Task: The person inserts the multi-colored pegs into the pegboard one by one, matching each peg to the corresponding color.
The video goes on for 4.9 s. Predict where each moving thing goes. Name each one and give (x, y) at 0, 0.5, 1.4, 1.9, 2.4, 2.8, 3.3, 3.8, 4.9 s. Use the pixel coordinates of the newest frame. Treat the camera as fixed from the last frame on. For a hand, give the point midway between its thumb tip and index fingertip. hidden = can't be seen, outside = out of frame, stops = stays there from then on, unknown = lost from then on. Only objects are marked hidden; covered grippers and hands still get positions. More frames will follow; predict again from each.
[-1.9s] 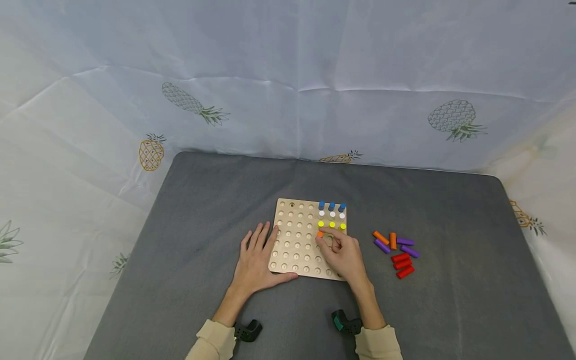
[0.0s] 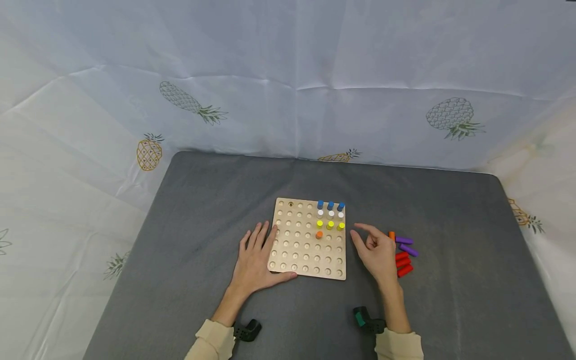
orange peg: (379, 235) (379, 235) (380, 236) (380, 235) (381, 235) (376, 228) (371, 225) (360, 225) (337, 231)
right hand: (354, 231) (367, 230) (376, 233) (377, 233) (377, 232) (377, 227) (371, 225) (359, 228) (335, 235)

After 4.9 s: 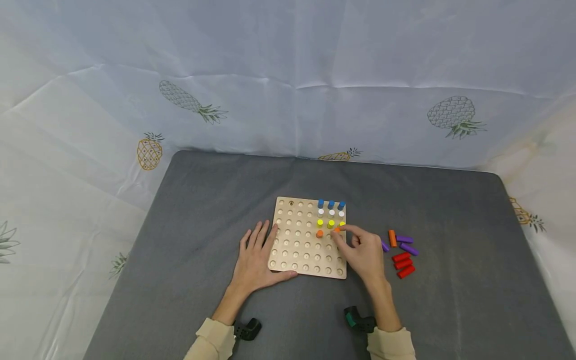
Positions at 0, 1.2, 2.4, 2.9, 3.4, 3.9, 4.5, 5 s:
right hand: (336, 234) (329, 235) (329, 236) (339, 235) (358, 231) (370, 231) (388, 229) (393, 232)

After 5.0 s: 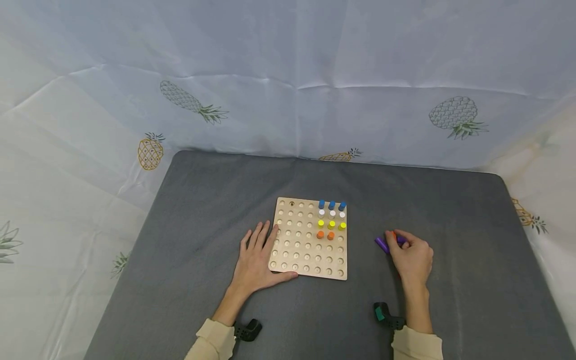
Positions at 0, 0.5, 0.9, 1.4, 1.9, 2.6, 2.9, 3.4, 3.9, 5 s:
orange peg: (394, 237) (393, 236) (392, 236) (392, 234) (388, 230) (370, 228) (361, 228) (347, 232) (343, 235) (342, 237)
right hand: (394, 233) (393, 235) (392, 235) (391, 234) (386, 232) (370, 232) (359, 232) (346, 236) (342, 238) (342, 241)

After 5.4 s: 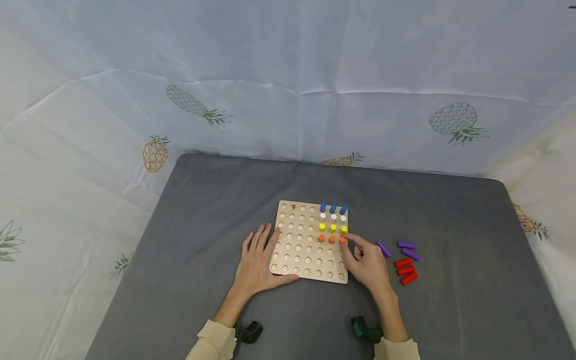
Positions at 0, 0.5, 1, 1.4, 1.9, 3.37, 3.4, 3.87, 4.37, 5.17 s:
purple peg: (383, 248) (383, 248) (383, 248) (383, 248) (383, 248) (385, 247) (385, 248) (385, 248) (382, 242) (370, 239)
right hand: (342, 244) (343, 245) (352, 245) (365, 244) (378, 244) (381, 245) (381, 245) (381, 245) (380, 242) (368, 242)

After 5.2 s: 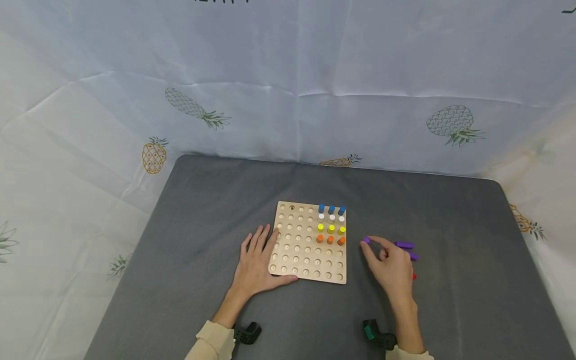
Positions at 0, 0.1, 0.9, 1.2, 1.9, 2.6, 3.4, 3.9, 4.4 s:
purple peg: (367, 241) (365, 241) (346, 246) (339, 246) (326, 248) (320, 248) stops
right hand: (366, 243) (364, 244) (344, 251) (339, 251) (323, 252) (318, 251) (317, 253) (319, 253) (333, 252)

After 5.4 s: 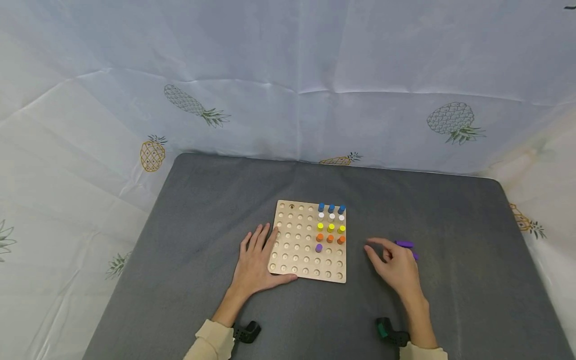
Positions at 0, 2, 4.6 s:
purple peg: (405, 244) (404, 243) (361, 238)
right hand: (368, 248) (401, 244) (361, 243)

